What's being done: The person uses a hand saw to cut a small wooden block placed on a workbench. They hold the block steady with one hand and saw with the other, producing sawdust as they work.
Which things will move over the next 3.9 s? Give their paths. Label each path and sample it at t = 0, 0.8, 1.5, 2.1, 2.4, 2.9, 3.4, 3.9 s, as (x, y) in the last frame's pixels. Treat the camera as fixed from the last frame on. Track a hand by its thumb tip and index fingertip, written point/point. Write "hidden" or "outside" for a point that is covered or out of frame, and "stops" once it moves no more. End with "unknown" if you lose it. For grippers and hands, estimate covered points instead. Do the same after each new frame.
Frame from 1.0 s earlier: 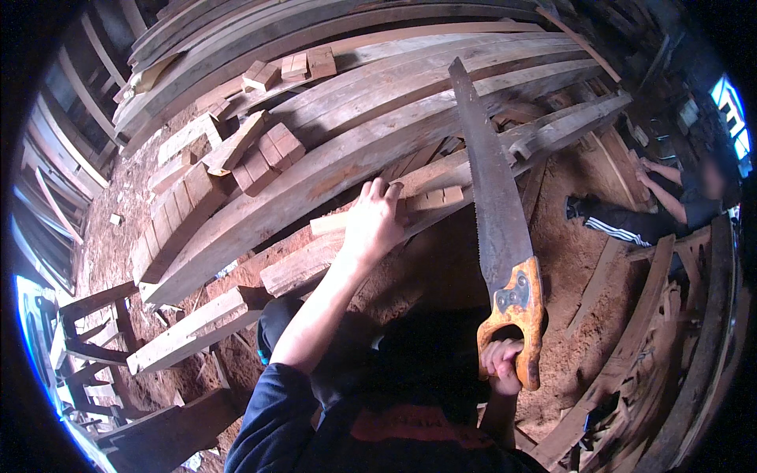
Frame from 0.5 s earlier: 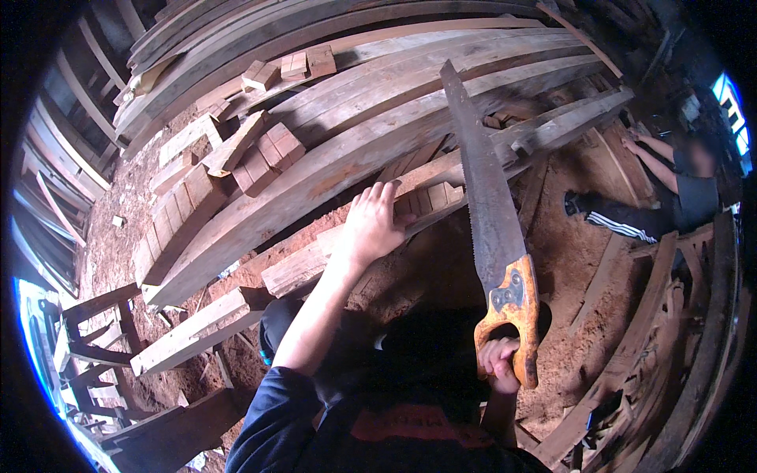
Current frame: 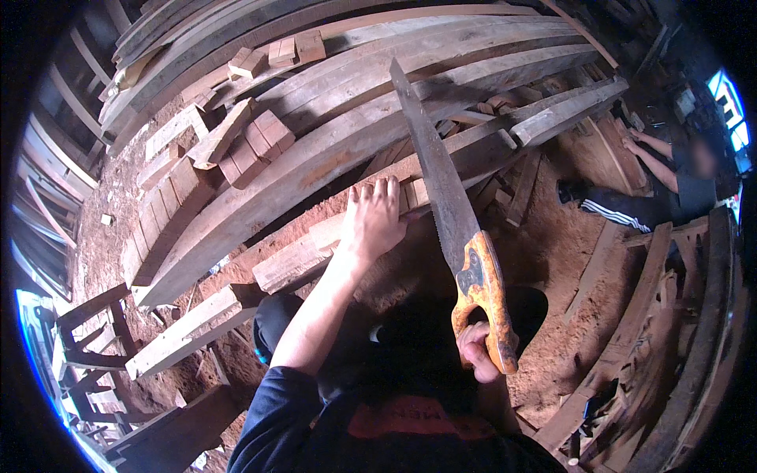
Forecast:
hand saw with orange handle: (457, 225) (461, 211) (462, 231) (462, 222) (454, 199) (473, 247) (470, 256) (511, 218)
small wooden block with cut lines: (381, 209) (387, 201) (378, 203) (379, 196) (381, 199) (382, 202) (384, 194) (388, 200)
left hand: (415, 216)/(388, 177) (397, 213)/(394, 184) (388, 213)/(387, 184) (392, 207)/(391, 180) (391, 211)/(391, 184) (394, 210)/(390, 183) (393, 209)/(390, 180) (389, 221)/(384, 186)
right hand: (457, 348)/(469, 341) (471, 314)/(473, 313) (472, 360)/(477, 353) (466, 345)/(471, 341) (460, 320)/(468, 312) (465, 335)/(471, 331) (492, 367)/(504, 372) (484, 358)/(500, 347)

